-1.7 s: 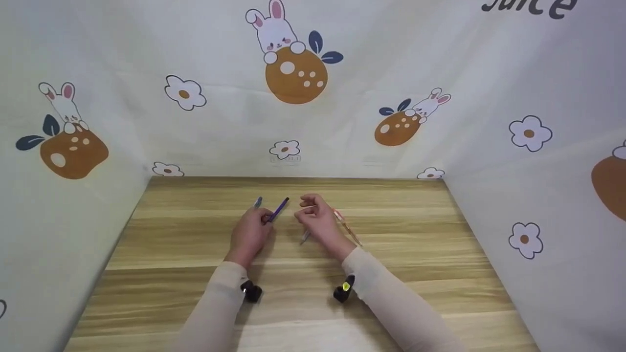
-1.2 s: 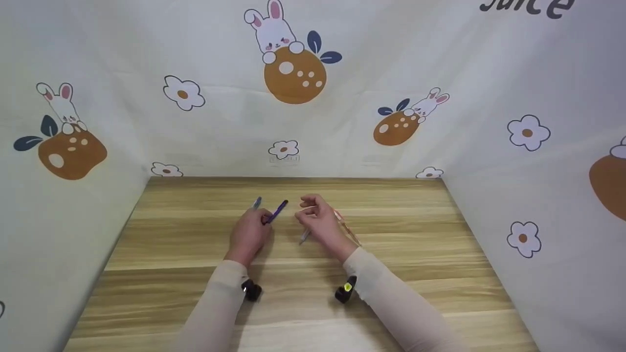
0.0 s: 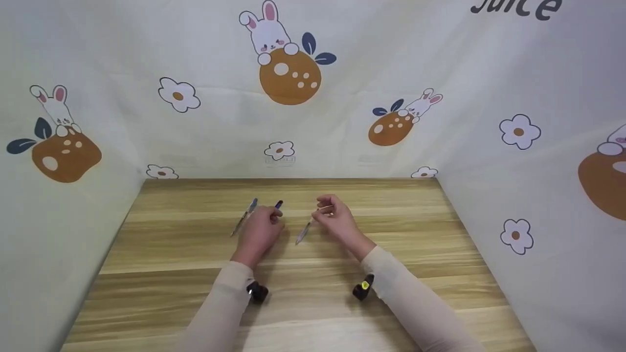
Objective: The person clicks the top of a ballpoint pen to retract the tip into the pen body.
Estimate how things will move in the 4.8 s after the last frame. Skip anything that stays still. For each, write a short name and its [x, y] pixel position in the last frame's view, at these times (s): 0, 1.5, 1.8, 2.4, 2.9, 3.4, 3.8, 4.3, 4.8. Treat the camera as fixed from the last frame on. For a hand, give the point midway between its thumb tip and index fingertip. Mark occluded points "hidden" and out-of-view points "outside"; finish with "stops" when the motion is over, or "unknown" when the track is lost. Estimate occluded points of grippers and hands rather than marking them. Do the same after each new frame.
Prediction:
white and gray pen: [306, 229] [309, 222] [310, 222] [311, 222] [314, 218] stops
left hand: [278, 222] [302, 229] [303, 230] [305, 230] [309, 227] stops
right hand: [311, 210] [329, 211] [329, 212] [329, 212] [330, 210] [326, 206] [318, 205] [316, 204] [313, 204]

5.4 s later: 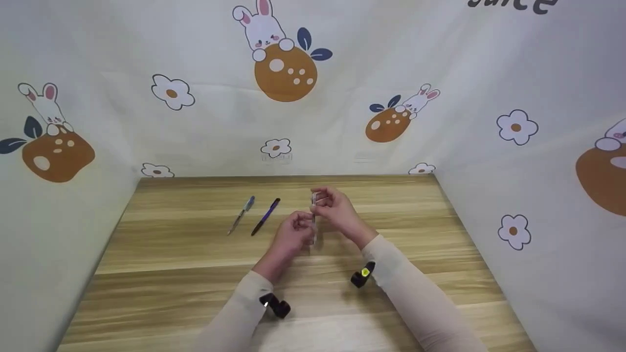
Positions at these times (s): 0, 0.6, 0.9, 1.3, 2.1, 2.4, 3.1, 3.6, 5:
white and gray pen: [314, 217] [313, 217] [314, 217] [314, 216] [313, 214] [312, 214] [305, 213] [303, 213] [297, 212]
left hand: [311, 228] [311, 227] [311, 226] [310, 226] [309, 224] [307, 224] [299, 224] [296, 224] [289, 222]

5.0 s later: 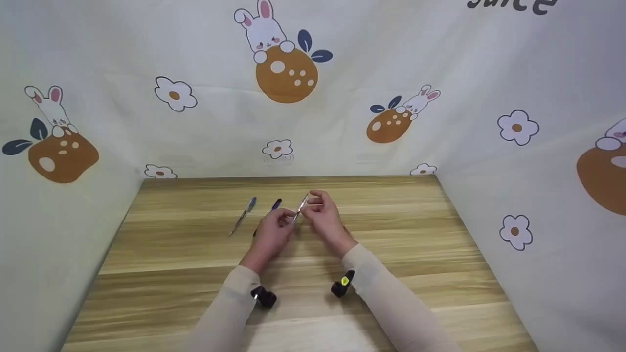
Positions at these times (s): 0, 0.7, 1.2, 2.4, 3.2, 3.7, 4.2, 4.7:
right hand: [302, 203] [311, 214] [314, 221] [320, 224] [326, 224] [335, 223] [342, 224] [340, 227]

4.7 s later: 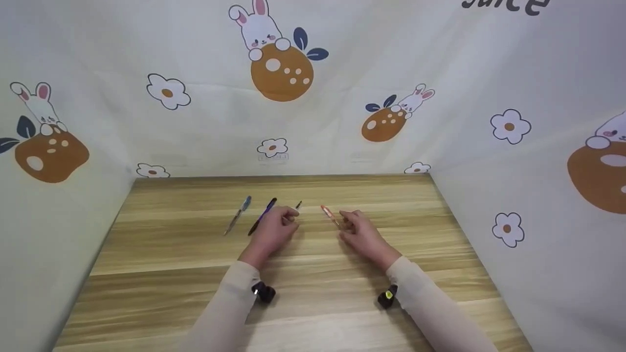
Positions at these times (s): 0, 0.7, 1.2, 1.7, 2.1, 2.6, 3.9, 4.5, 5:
orange and white pen: [335, 221] [334, 220] [334, 218] [333, 219] [332, 219] [327, 219] [310, 226] stops
left hand: [294, 223] [293, 223] [293, 225] [291, 226] [290, 226] [297, 224] [302, 212] stops
right hand: [336, 225] [333, 226] [333, 228] [333, 229] [333, 230] [328, 229] [308, 238] stops

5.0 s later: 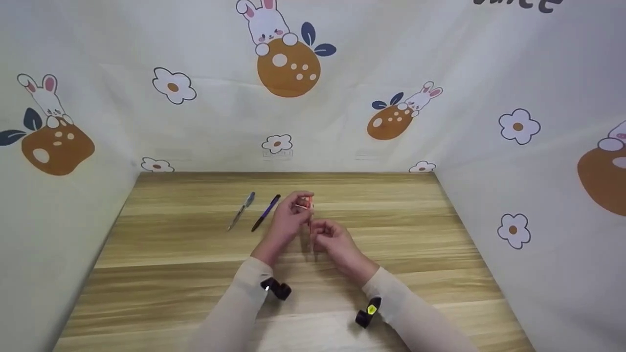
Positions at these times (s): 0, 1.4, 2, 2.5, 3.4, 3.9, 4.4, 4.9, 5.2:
orange and white pen: [312, 226] [313, 227] [313, 226] [316, 221] [330, 212] [332, 211] stops
left hand: [309, 206] [309, 208] [309, 206] [305, 206] [295, 209] [292, 208] stops
right hand: [308, 236] [310, 235] [311, 235] [314, 233] [330, 222] stops

